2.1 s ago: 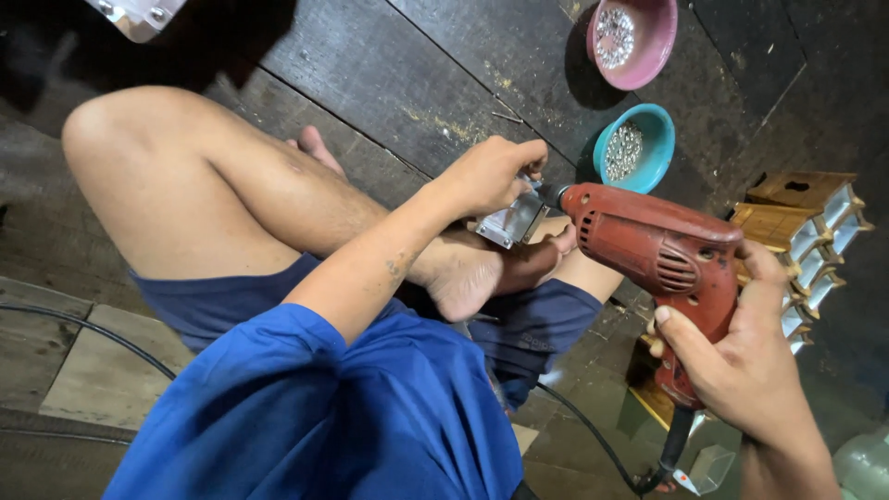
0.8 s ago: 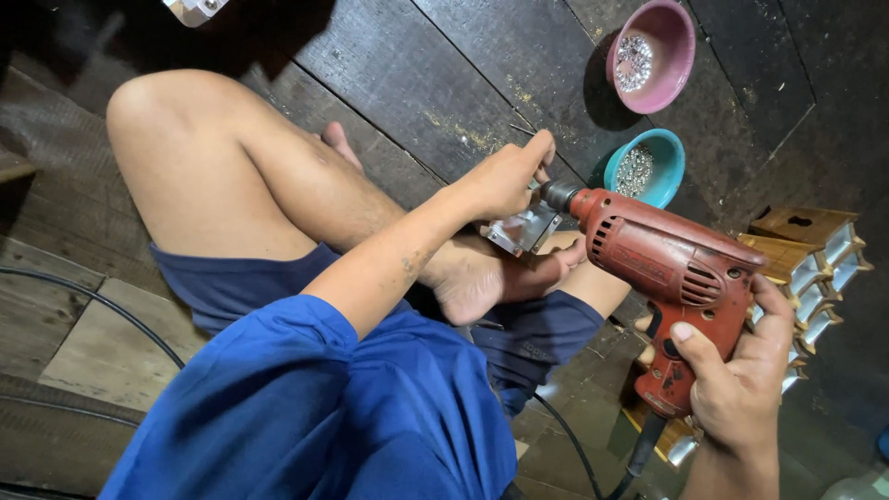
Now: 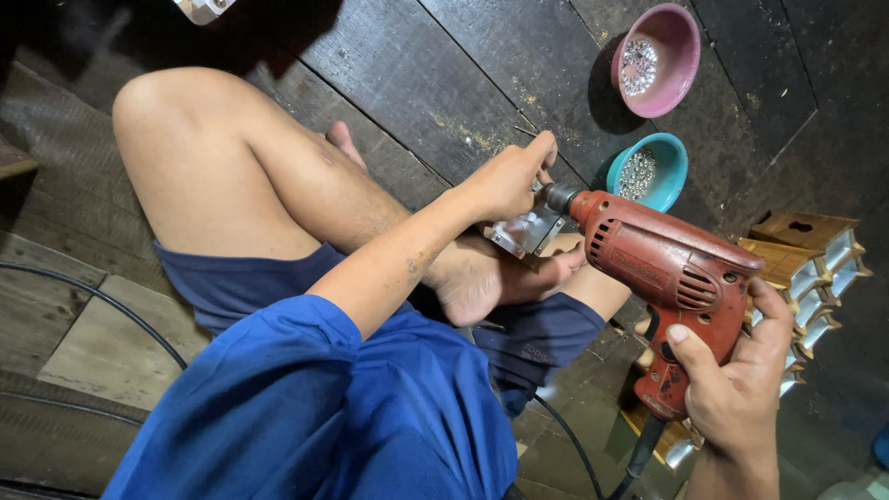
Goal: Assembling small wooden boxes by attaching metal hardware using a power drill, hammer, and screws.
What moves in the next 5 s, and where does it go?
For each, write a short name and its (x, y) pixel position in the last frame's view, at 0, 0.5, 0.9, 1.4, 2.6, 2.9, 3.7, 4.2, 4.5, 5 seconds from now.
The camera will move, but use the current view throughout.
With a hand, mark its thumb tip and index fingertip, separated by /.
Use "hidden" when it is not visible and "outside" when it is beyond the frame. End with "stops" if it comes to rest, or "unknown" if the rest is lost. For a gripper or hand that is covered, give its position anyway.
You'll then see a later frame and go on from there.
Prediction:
red power drill: (670, 275) (663, 273) (657, 272) (655, 270) (581, 384) stops
left hand: (520, 195)/(546, 168) (518, 197)/(546, 170) (521, 196)/(544, 171) (519, 195)/(545, 171) (536, 199)/(537, 170) (536, 200)/(545, 166) stops
right hand: (680, 331)/(748, 279) (669, 329)/(736, 278) (662, 326)/(733, 271) (657, 326)/(727, 273) (549, 405)/(567, 420) (674, 270)/(696, 265) (653, 180)/(654, 166) (667, 183)/(676, 167) (661, 184)/(688, 170) (638, 198)/(652, 191)

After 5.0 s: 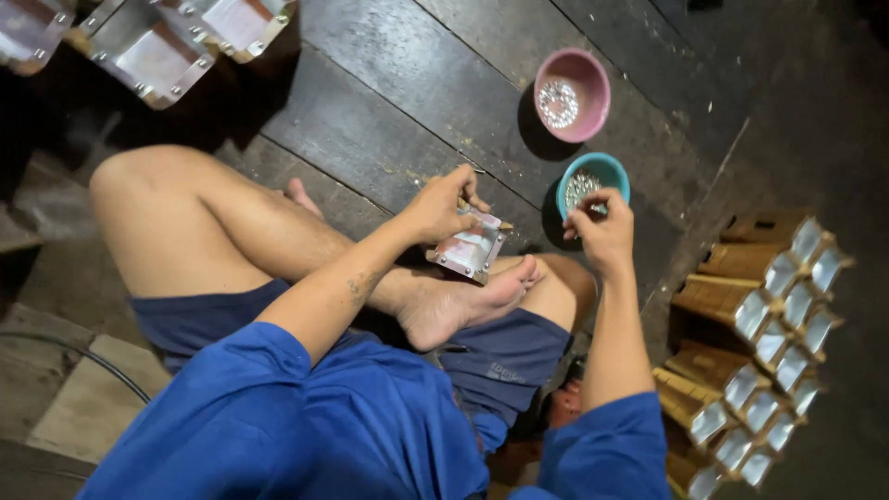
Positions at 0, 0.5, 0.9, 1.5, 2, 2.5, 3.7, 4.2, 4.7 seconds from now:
claw hammer with red and black handle: hidden hidden hidden hidden hidden (447, 385) (545, 269) (535, 266) (533, 306)
right hand: (572, 213)/(583, 205) (521, 232)/(524, 221) (503, 225)/(513, 216) (504, 228)/(519, 217) (501, 221)/(512, 206) (440, 414)/(451, 378) (526, 281)/(544, 252) (512, 276)/(522, 255) (516, 321)/(543, 285)

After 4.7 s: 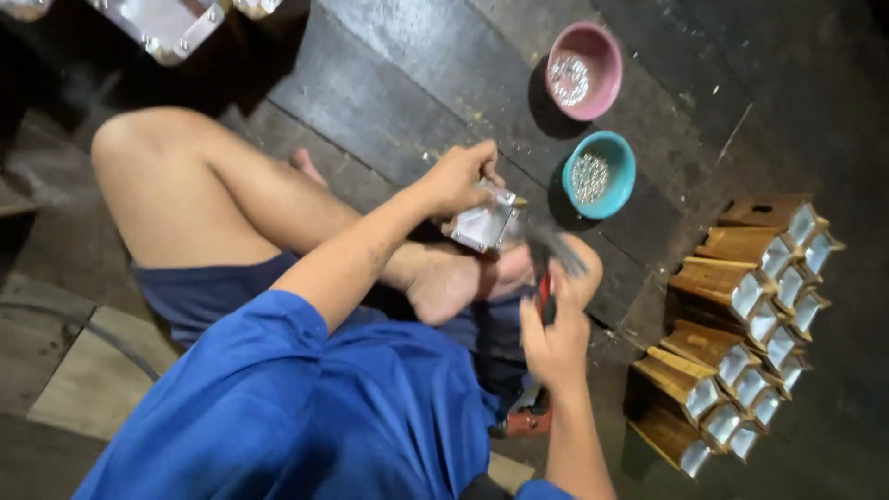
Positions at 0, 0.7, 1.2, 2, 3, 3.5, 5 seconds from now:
claw hammer with red and black handle: (545, 282) (502, 352) (502, 352) (502, 352) (502, 352) (502, 352) (520, 255)
left hand: (494, 203)/(488, 175) (484, 191)/(491, 169) (482, 189)/(489, 169) (479, 187)/(477, 163) (479, 188)/(471, 167) (481, 188)/(470, 167) (473, 192)/(469, 169)
right hand: (527, 297)/(556, 261) (600, 190)/(604, 174) (596, 180)/(592, 175) (510, 199)/(510, 188) (487, 191)/(490, 183) (489, 187)/(500, 176) (497, 264)/(537, 238)

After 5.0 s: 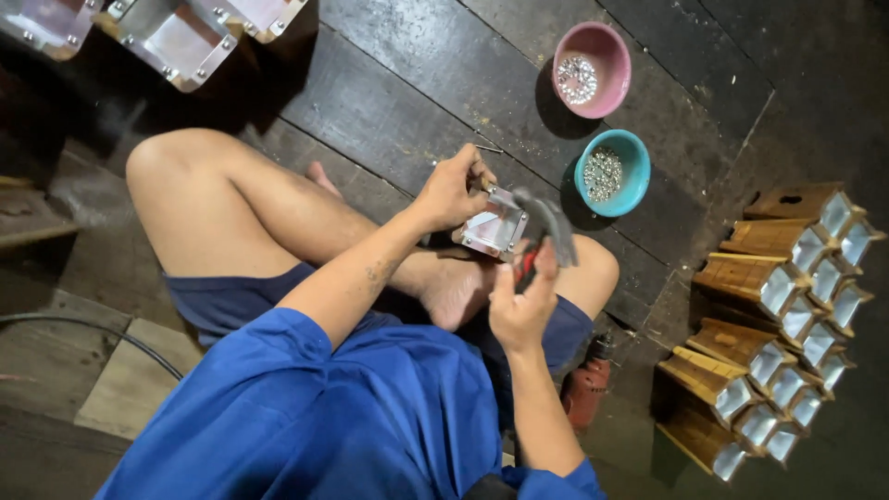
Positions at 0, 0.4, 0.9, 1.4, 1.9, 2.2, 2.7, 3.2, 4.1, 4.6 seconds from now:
small wooden box with metal lining: (490, 226) (487, 229) (491, 228) (478, 212) (474, 203) stops
claw hammer with red and black handle: (532, 257) (515, 242) (524, 247) (529, 338) (517, 344) stops
left hand: (485, 196)/(479, 174) (487, 198)/(480, 175) (484, 198)/(477, 175) (483, 176)/(493, 158) (475, 189)/(479, 189) (473, 189)/(471, 186) (491, 180)/(497, 168) (496, 160)/(492, 147) (484, 176)/(496, 148) (493, 182)/(498, 154)
right hand: (510, 267)/(549, 240) (496, 251)/(530, 220) (507, 258)/(534, 233) (515, 362)/(534, 333) (521, 350)/(535, 331) (515, 334)/(528, 297) (525, 218)/(539, 189) (502, 178)/(500, 169) stops

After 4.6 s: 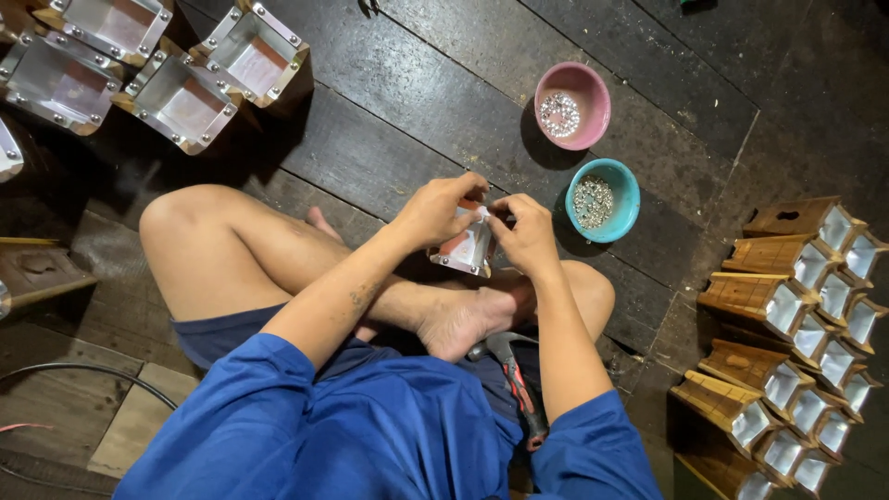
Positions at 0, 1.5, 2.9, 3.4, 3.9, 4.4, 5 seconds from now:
red power drill: hidden (697, 407) (568, 227) (561, 224) (550, 225) (571, 232) (537, 219)
left hand: (480, 219)/(483, 193) (484, 221)/(483, 201) (479, 220)/(485, 204) (479, 220)/(481, 196) (480, 220)/(478, 199) (476, 221)/(474, 195) (459, 220)/(474, 189)
right hand: (489, 216)/(491, 207) (694, 453)/(723, 407) (620, 281)/(654, 213) (614, 282)/(645, 210) (598, 283)/(630, 211) (628, 297)/(672, 233) (594, 276)/(627, 213)

